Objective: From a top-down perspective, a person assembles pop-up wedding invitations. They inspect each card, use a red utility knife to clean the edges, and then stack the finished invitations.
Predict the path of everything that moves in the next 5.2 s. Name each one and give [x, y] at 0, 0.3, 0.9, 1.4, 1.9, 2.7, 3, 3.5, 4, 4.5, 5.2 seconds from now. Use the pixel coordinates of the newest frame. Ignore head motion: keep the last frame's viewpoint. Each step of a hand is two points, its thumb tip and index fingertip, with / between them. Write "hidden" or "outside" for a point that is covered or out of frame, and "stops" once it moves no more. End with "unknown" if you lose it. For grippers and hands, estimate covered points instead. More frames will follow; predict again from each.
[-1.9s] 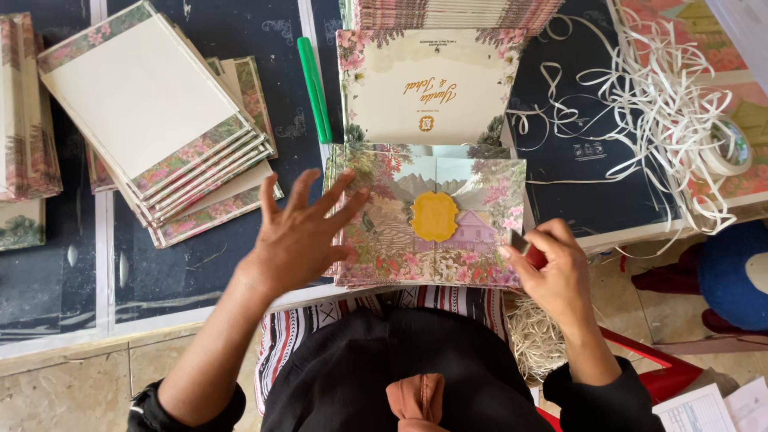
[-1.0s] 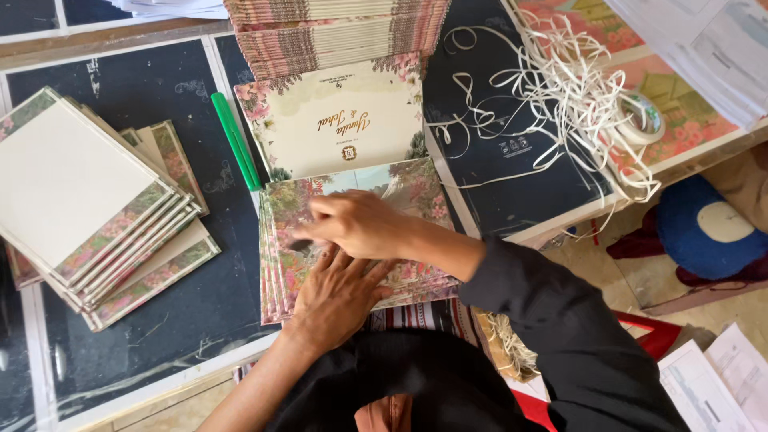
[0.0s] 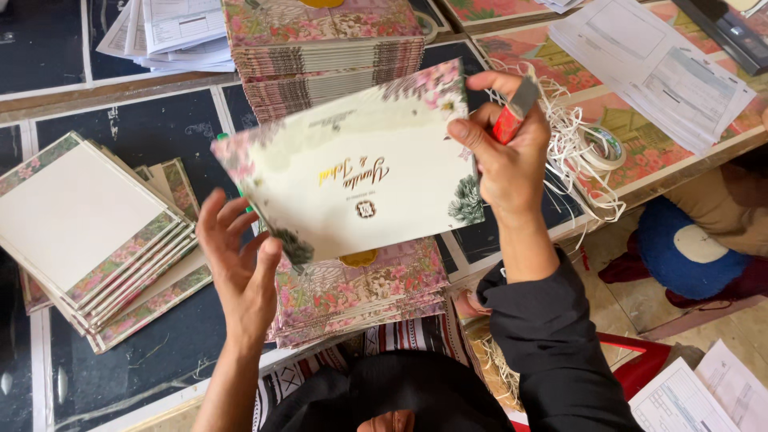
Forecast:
red utility knife: [511, 118] [509, 140] [501, 157] [489, 184] [513, 196] [497, 171] [437, 144] [428, 144] [424, 138] [466, 122] [445, 140]
cream cover board with gold names: [354, 168] [332, 189] [317, 185] outside outside hidden hidden hidden hidden hidden hidden
stack of cream cover boards: hidden hidden hidden hidden hidden hidden [74, 150] [313, 144] [307, 147] [287, 149] [233, 156]
cream cover board with gold names: hidden hidden hidden hidden hidden outside outside outside outside [321, 142] [322, 159]
left hand: [273, 252]/[222, 203] [267, 223]/[193, 183] [271, 287]/[269, 291] outside outside unknown
right hand: [448, 128]/[473, 94] [450, 136]/[467, 114] [452, 166]/[447, 138] [470, 175]/[455, 161] [498, 175]/[486, 169] [473, 166]/[463, 160] [397, 162]/[396, 112] [409, 152]/[418, 131] [405, 143]/[414, 137] [432, 124]/[439, 118] [414, 148]/[426, 144]

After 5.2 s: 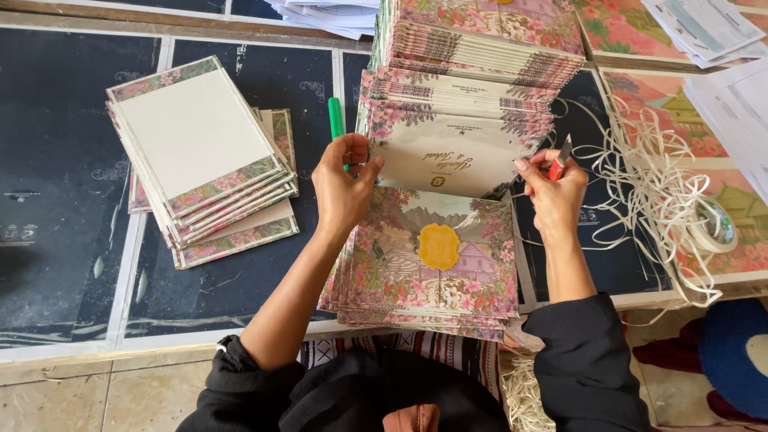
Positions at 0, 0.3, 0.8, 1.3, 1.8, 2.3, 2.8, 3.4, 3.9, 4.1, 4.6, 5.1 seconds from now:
red utility knife: [557, 168] [555, 172] [584, 216] [610, 264] [594, 248] [593, 254] [597, 240] [431, 196] [439, 107] [498, 84] [504, 232] hidden
cream cover board with gold names: [454, 154] [453, 153] [485, 203] [421, 257] stops
floral gatefold card with white back: [194, 134] [194, 134] [194, 134] [170, 146] [240, 155] [247, 156] [248, 135] [253, 116] [326, 76] [384, 49] [432, 226] outside
floral gatefold card with white back: hidden hidden hidden hidden hidden hidden hidden [330, 229] [297, 227] [302, 219] [282, 207] [282, 207]
left hand: [380, 166]/[365, 149] [384, 168]/[366, 153] [388, 212]/[419, 204] [169, 164]/[106, 165] [233, 143]/[149, 127] [263, 149]/[172, 118] [214, 123]/[185, 117] [221, 137]/[182, 131] [321, 234]/[192, 187] [307, 244]/[263, 189] [384, 237]/[386, 215] [442, 265]/[416, 199]
right hand: [519, 166]/[533, 166] [515, 169]/[530, 166] [552, 211]/[551, 200] [572, 254]/[570, 238] [568, 240]/[567, 223] [570, 246]/[568, 230] [587, 241]/[588, 215] [382, 223]/[407, 145] [410, 98]/[419, 118] [474, 69]/[484, 95] [480, 229]/[506, 203] [550, 203]/[557, 152]

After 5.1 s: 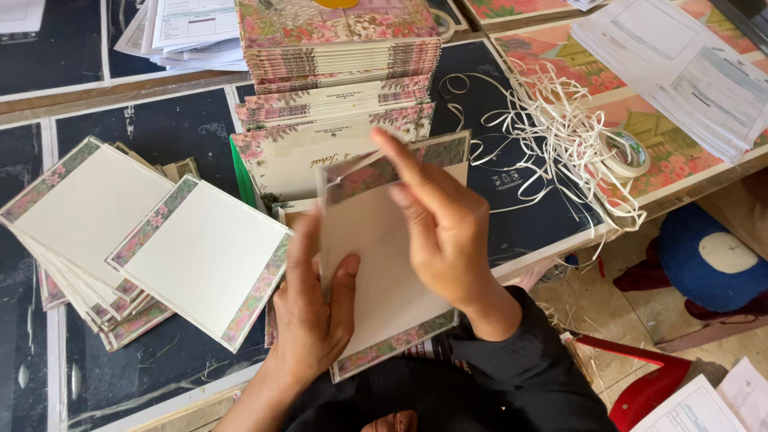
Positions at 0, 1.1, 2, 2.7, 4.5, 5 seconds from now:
red utility knife: hidden [524, 117] hidden hidden [489, 166] [485, 195]
floral gatefold card with white back: [386, 252] [218, 163] [454, 270] [254, 229] [416, 271] [454, 277]
floral gatefold card with white back: [202, 262] [202, 262] [202, 262] [202, 262] [202, 262] [211, 249]
left hand: [349, 273]/[303, 218] [177, 258]/[115, 211] [412, 310]/[424, 286] [305, 285]/[275, 261] [378, 303]/[404, 282] [264, 324]/[250, 278]
right hand: [404, 192]/[391, 144] [499, 116]/[509, 106] [454, 149]/[439, 104] [444, 238]/[449, 179] [464, 174]/[452, 160] unknown

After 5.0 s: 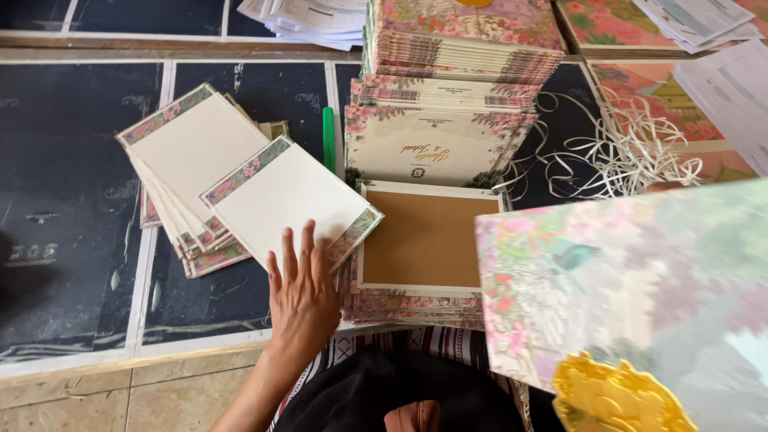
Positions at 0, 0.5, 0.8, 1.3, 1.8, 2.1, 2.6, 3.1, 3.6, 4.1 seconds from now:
red utility knife: [574, 216] [560, 240] [553, 253] [564, 250] [548, 247] [540, 247] [535, 257] [540, 251] [540, 250] [531, 247]
floral gatefold card with white back: [527, 289] [546, 302] [464, 210] [448, 231] [440, 233] [441, 235] [447, 237] [439, 237] [432, 243] [435, 244]
floral gatefold card with white back: [292, 210] [178, 156] [197, 172] stops
left hand: [327, 290]/[326, 244] [241, 241]/[247, 187] [369, 251]/[357, 210] [368, 278]/[376, 257] [364, 280]/[370, 257] [361, 282]/[369, 258] [359, 283]/[365, 259] [365, 282]/[372, 258] [365, 287]/[373, 245] [469, 317]/[487, 283]

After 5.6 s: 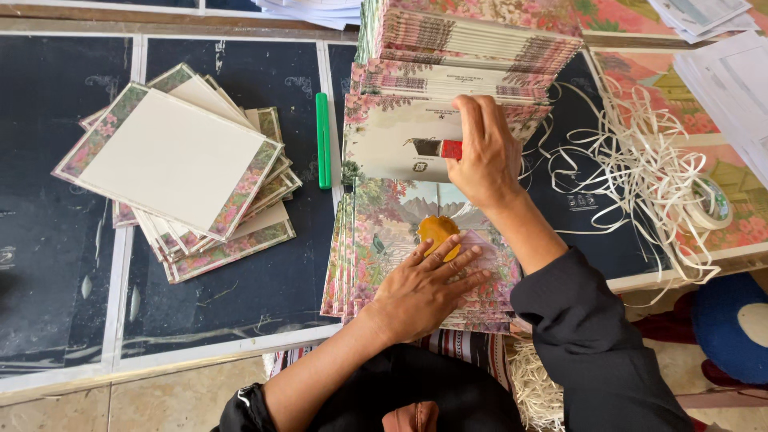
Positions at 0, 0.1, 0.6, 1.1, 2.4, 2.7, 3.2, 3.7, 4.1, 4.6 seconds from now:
red utility knife: [446, 149] [449, 143] [512, 262] [460, 238] [680, 150] [622, 171] [562, 210] [593, 256] [581, 284] [563, 285]
cream cover board with gold names: [430, 139] [430, 140] [448, 209] [436, 267] [436, 267] [436, 267] [436, 267] [436, 267] hidden hidden
floral gatefold card with white back: [168, 160] [168, 160] [179, 157] [259, 127] [171, 137] [333, 236] [372, 238] [449, 256] [462, 253] [449, 256]
left hand: [466, 311]/[486, 285] [467, 310]/[487, 284] [139, 169]/[65, 181] [200, 169]/[152, 136] [77, 213]/[19, 156] [270, 192]/[278, 170] [397, 223]/[454, 228] [292, 245]/[374, 245] [369, 295]/[373, 264] [365, 304]/[364, 265]
right hand: [458, 151]/[458, 110] [443, 153]/[459, 112] [513, 235]/[496, 232] [454, 253]/[441, 213] [648, 150]/[686, 164] [596, 193]/[623, 169] [510, 212]/[527, 210] [558, 245]/[560, 259] [553, 275]/[560, 290] [534, 278]/[542, 293]

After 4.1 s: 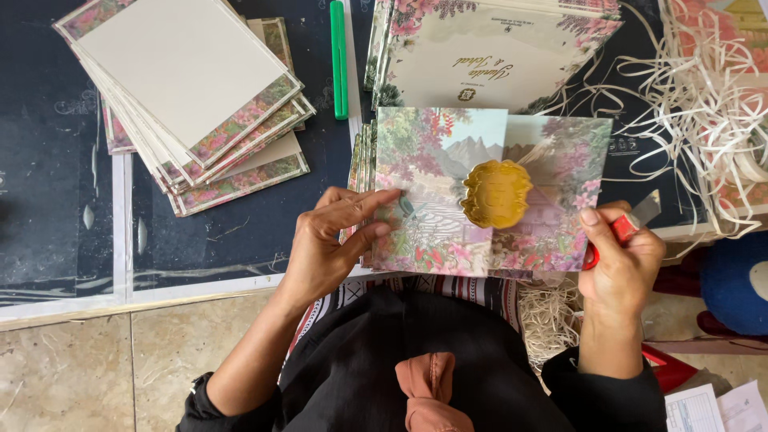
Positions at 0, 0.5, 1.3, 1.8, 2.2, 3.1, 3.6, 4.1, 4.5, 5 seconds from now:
red utility knife: [619, 229] [596, 231] [579, 229] [569, 230] [560, 215] [481, 104] [627, 156] stops
floral gatefold card with white back: [490, 192] [473, 195] [454, 196] [461, 196] [461, 183] [461, 183] [461, 183] [461, 183] [452, 190] [510, 233]
stack of floral invitations with gold seals: [438, 222] [438, 222] [438, 222] [438, 222] [438, 222] [438, 222] [438, 222] [438, 222] [451, 200] [509, 205]
left hand: [390, 232]/[395, 199] [382, 242]/[383, 200] [369, 241]/[379, 195] [386, 242]/[395, 183] [469, 270]/[500, 211] [486, 231]/[488, 200] [468, 118]/[445, 102] [443, 102]/[433, 79] [384, 149]/[340, 144] [420, 247]/[386, 174]
right hand: [587, 219]/[593, 236] [564, 223]/[570, 239] [538, 224]/[548, 244] [533, 221]/[550, 232] [562, 238]/[560, 208] [483, 118]/[468, 107] [567, 172]/[565, 147] [591, 188]/[552, 174] [528, 201]/[533, 192] [604, 240]/[651, 158]

